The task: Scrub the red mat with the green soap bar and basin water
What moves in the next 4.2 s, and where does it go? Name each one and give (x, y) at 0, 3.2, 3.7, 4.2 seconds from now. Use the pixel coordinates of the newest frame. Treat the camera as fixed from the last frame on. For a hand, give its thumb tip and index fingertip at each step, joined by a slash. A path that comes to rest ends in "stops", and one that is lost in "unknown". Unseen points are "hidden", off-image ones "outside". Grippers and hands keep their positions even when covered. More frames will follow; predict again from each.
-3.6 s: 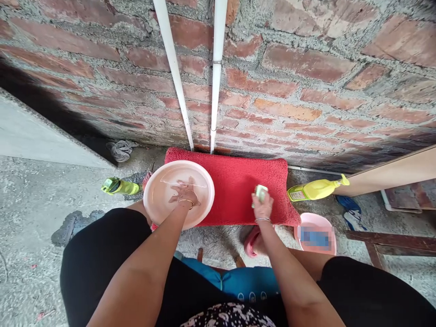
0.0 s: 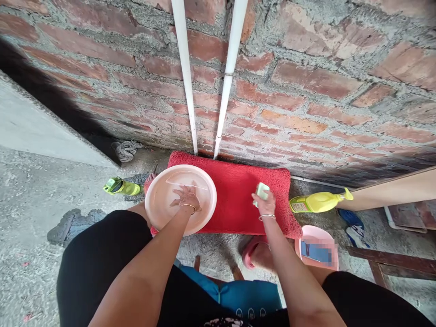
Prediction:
pale green scrub brush: (262, 193) (239, 213) (220, 210) (250, 206)
left hand: (198, 210)/(193, 183) (198, 223)/(202, 217) (194, 214)/(188, 201) (195, 214)/(187, 199)
right hand: (252, 194)/(258, 189) (238, 226)/(242, 211) (220, 224)/(221, 209) (242, 212)/(250, 205)

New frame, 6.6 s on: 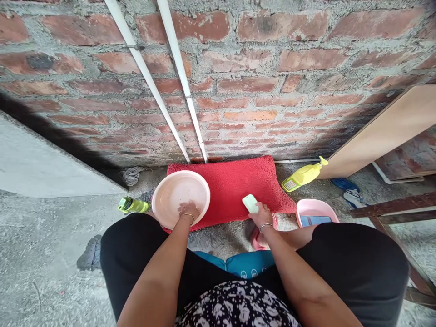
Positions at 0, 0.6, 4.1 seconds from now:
pale green scrub brush: (251, 204) (222, 198) (235, 208)
right hand: (251, 214)/(254, 205) (225, 207)/(225, 198) (231, 214)/(239, 211)

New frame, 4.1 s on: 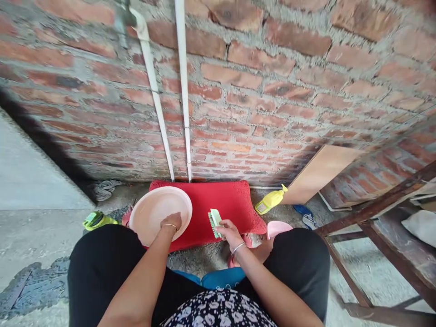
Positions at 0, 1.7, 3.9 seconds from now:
pale green scrub brush: (215, 222) (195, 197) (216, 219)
left hand: (177, 218)/(179, 216) (179, 225)/(171, 209) (165, 212)/(162, 202)
right hand: (212, 226)/(218, 225) (195, 203)/(198, 198) (213, 227)/(217, 223)

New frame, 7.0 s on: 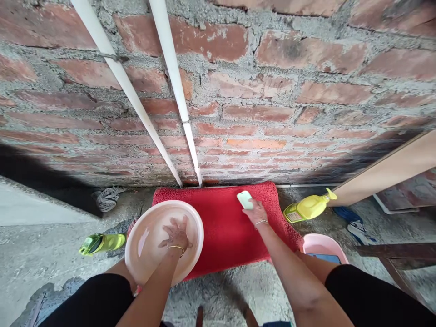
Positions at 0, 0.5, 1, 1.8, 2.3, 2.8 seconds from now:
pale green scrub brush: (245, 200) (230, 215) (261, 216) (206, 215) (277, 207) (253, 198)
right hand: (244, 210)/(246, 201) (231, 228)/(232, 217) (261, 229)/(262, 219) (214, 226)/(210, 216) (273, 214)/(277, 210) (252, 207)/(255, 200)

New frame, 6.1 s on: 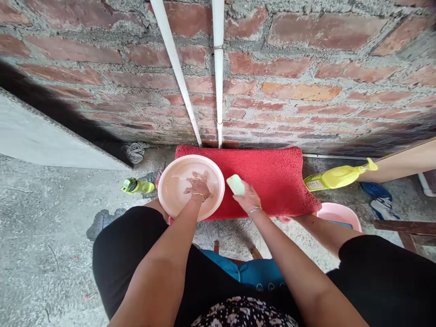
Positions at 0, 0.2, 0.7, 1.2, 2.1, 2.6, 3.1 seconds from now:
pale green scrub brush: (236, 185) (234, 182) (272, 179) (241, 168) (221, 157) (289, 160) (227, 165)
right hand: (236, 197)/(241, 182) (238, 192)/(239, 179) (268, 186)/(275, 177) (243, 177)/(245, 166) (224, 166)/(225, 156) (284, 166)/(292, 161) (230, 174)/(231, 164)

